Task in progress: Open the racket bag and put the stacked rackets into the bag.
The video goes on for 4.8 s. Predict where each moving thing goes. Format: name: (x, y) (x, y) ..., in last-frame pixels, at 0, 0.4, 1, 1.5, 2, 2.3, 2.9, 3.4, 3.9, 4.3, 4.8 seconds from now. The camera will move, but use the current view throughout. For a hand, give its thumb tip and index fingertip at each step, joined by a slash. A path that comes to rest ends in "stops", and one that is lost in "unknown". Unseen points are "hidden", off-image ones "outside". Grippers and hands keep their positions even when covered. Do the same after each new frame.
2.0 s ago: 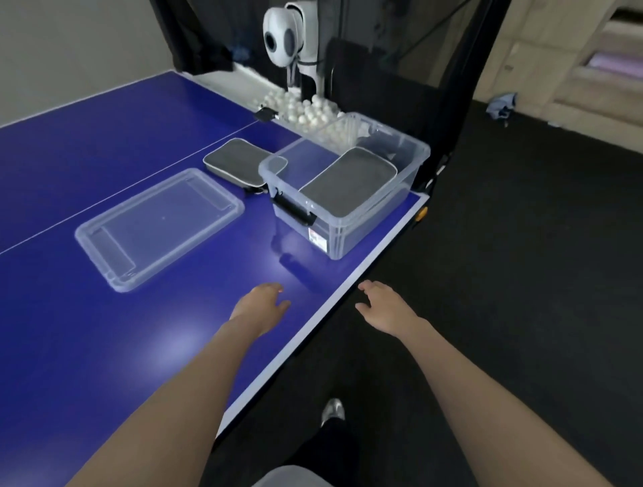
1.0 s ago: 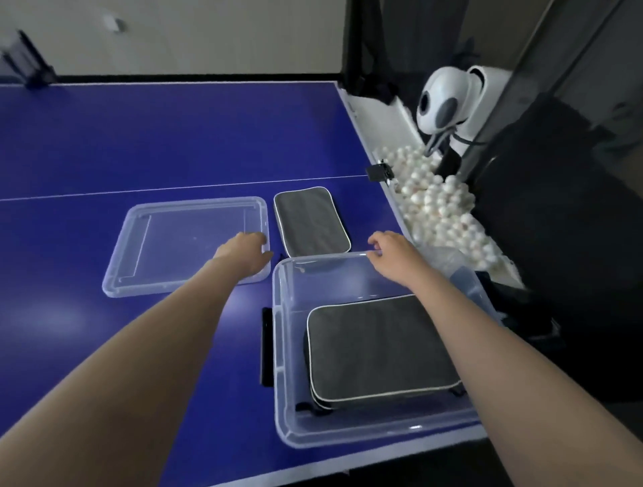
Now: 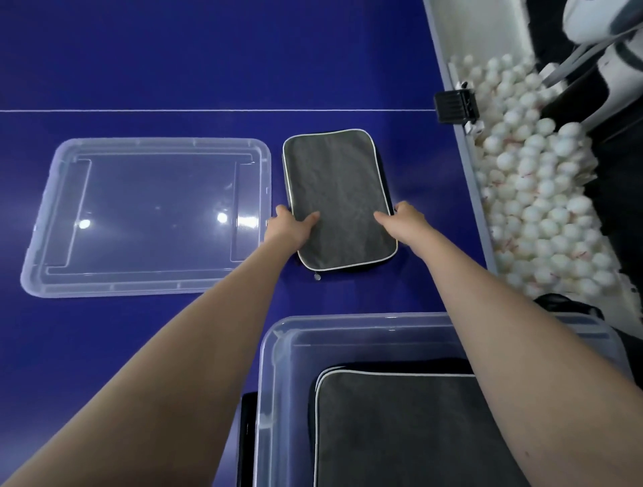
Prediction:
grey racket bag with white piping: (339, 200) (337, 189) (139, 240) outside outside outside outside outside outside outside outside
left hand: (317, 212)/(290, 216) (300, 189)/(296, 213) (87, 283)/(125, 286) outside outside outside outside outside outside outside outside
right hand: (376, 210)/(395, 208) (377, 179)/(381, 188) (294, 244)/(264, 265) outside outside outside outside outside outside outside outside

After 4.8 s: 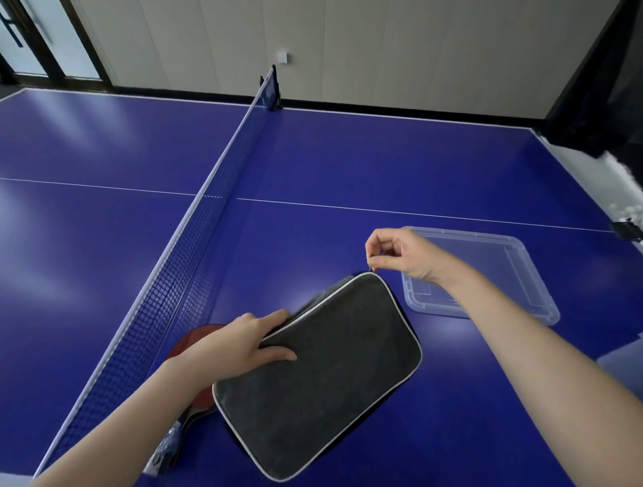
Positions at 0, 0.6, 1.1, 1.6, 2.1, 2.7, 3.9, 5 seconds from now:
grey racket bag with white piping: (320, 374) (319, 339) (353, 356) (373, 376) (370, 411) (366, 425) stops
stacked red table tennis rackets: (193, 387) (193, 387) (193, 387) (193, 387) (193, 387) (193, 387) (199, 380) (309, 372)
left hand: (300, 352)/(297, 329) (295, 325)/(287, 315) (321, 357)/(299, 345) (387, 373)/(367, 343) (275, 398)/(273, 382) (350, 409)/(331, 370) (182, 366)/(158, 365) (289, 358)/(275, 355)
right hand: (367, 263)/(368, 260) (393, 247)/(394, 234) (396, 359)/(380, 357) (395, 387)/(381, 378) (470, 417)/(461, 426) (393, 411)/(401, 377) (231, 372)/(250, 360) (334, 368)/(346, 347)

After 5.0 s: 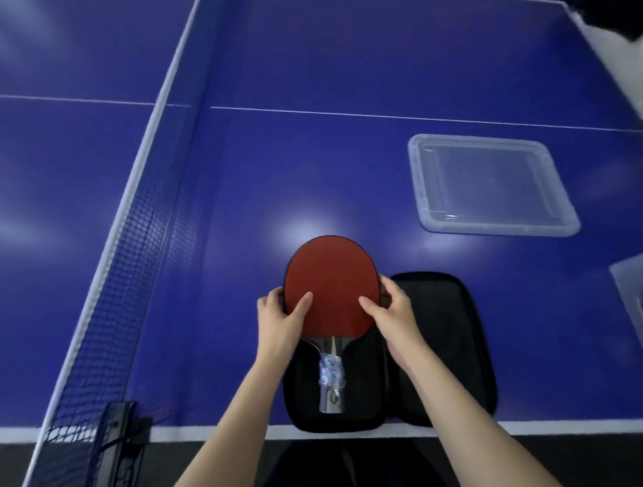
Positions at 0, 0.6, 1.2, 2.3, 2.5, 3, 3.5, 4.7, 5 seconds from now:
grey racket bag with white piping: (390, 353) (390, 353) (390, 353) (410, 354) (459, 359) (464, 351) (444, 349) (473, 339) (465, 320)
stacked red table tennis rackets: (332, 304) (444, 327) (445, 332) (447, 336) (447, 336) hidden hidden hidden hidden
left hand: (308, 292)/(290, 288) (418, 320)/(392, 311) (416, 323)/(391, 316) (353, 381)/(342, 339) (445, 392)/(441, 348) (492, 388)/(450, 332) (480, 385)/(441, 329) (467, 320)/(425, 298) (462, 301)/(422, 279)
right hand: (358, 298)/(368, 276) (466, 320)/(475, 302) (465, 326)/(475, 310) (468, 352)/(485, 326) (478, 341)/(478, 324) (496, 341)/(492, 335) (481, 343)/(489, 338) (509, 330)/(496, 312) (501, 301)/(505, 285)

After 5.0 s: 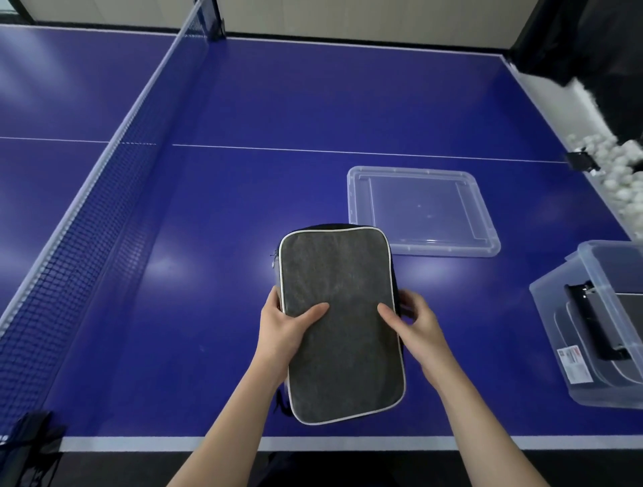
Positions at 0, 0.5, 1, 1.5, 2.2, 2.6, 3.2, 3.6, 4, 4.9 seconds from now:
grey racket bag with white piping: (341, 324) (329, 331) (327, 333) (333, 341) (339, 315) (334, 299) (312, 256) (311, 249) (310, 235) (295, 226)
left hand: (328, 305)/(303, 287) (335, 312)/(310, 282) (338, 319)/(320, 281) (346, 332)/(331, 290) (336, 317)/(312, 282) (331, 304)/(300, 269) (297, 244)/(269, 215) (284, 219)/(268, 211) (282, 206)/(262, 206) (278, 209)/(252, 226)
right hand: (375, 307)/(389, 294) (289, 245)/(299, 232) (308, 258)/(324, 256) (344, 252)/(349, 257) (419, 233)/(421, 240) (418, 243)/(418, 251) (397, 279)/(402, 267) (403, 278)/(402, 276) (412, 299)/(414, 302) (342, 329)/(344, 329)

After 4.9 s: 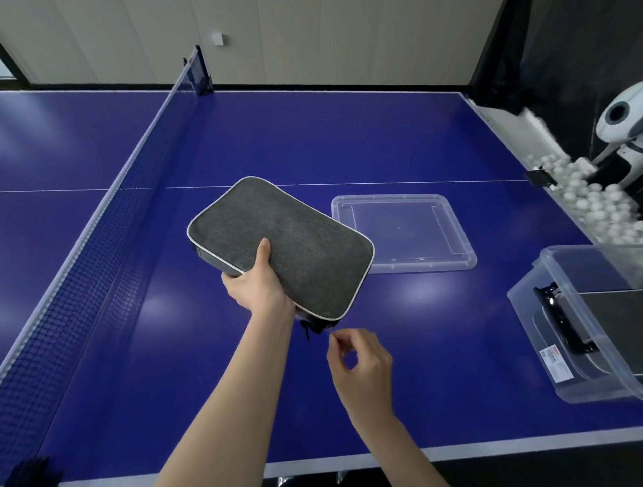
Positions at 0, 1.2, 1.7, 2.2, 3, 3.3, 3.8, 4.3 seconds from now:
grey racket bag with white piping: (283, 251) (293, 295) (310, 327) (367, 339) outside outside outside outside
left hand: (268, 238)/(245, 255) (273, 271)/(256, 266) (283, 280)/(284, 288) (344, 287)/(344, 295) outside/(612, 384) outside/(633, 350) outside/(641, 280) outside/(622, 270)
right hand: (331, 341)/(333, 341) (362, 275)/(364, 269) (341, 287)/(340, 289) (404, 305)/(403, 305) outside outside outside outside

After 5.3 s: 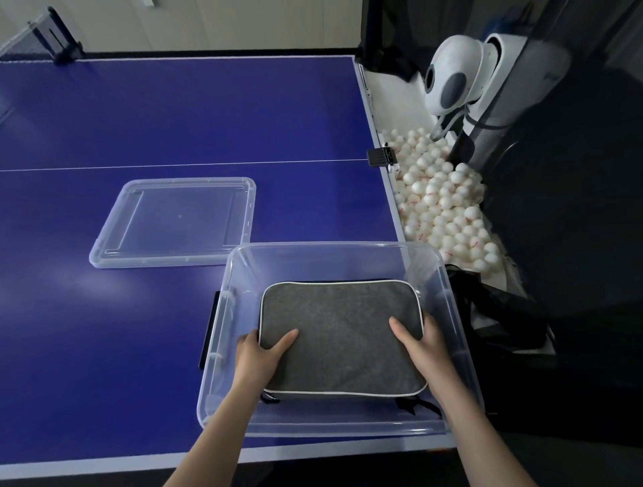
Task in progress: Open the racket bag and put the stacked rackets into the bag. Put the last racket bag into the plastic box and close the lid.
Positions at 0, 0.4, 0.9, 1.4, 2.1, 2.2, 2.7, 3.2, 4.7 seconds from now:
clear plastic box lid: (177, 221) (177, 221) (177, 221) (177, 221) (177, 221) (177, 221) (179, 221) (173, 215) (327, 275)
left hand: (295, 332)/(275, 338) (294, 333)/(262, 321) (291, 318)/(265, 294) (226, 265)/(210, 237) (101, 245)/(89, 238) (103, 241)/(90, 235) (118, 236)/(99, 233) (94, 227)/(88, 234) (203, 289)/(203, 297)
right hand: (389, 321)/(393, 309) (388, 321)/(395, 307) (390, 314)/(418, 289) (287, 255)/(303, 223) (227, 226)/(248, 219) (233, 225)/(253, 220) (236, 227)/(250, 237) (249, 207)/(257, 210) (452, 277)/(456, 274)

